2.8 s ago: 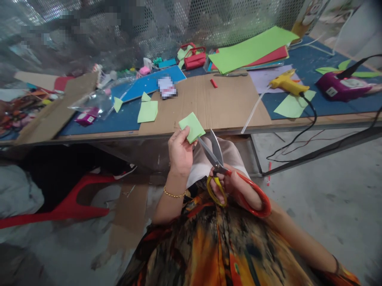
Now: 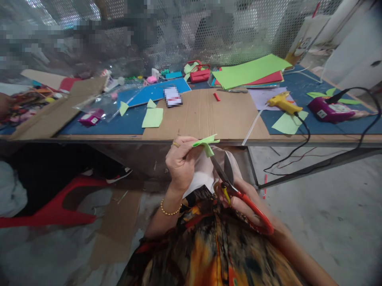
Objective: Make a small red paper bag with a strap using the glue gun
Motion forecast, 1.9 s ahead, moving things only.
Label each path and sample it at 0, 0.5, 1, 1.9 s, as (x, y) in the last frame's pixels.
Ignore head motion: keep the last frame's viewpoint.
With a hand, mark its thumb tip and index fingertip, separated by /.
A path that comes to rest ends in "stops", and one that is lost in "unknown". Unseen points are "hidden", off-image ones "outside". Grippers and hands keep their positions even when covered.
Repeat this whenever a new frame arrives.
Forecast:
folded light green paper square: (206, 144) (202, 143) (209, 146) (231, 157)
scissors with red and yellow handles: (232, 190) (229, 194) (249, 175) (260, 138)
left hand: (274, 137)/(277, 139) (268, 140)/(274, 136) (277, 144)/(275, 154) (296, 159)/(288, 168)
right hand: (301, 196)/(296, 194) (295, 199)/(292, 194) (302, 176)/(303, 165) (300, 146)/(305, 136)

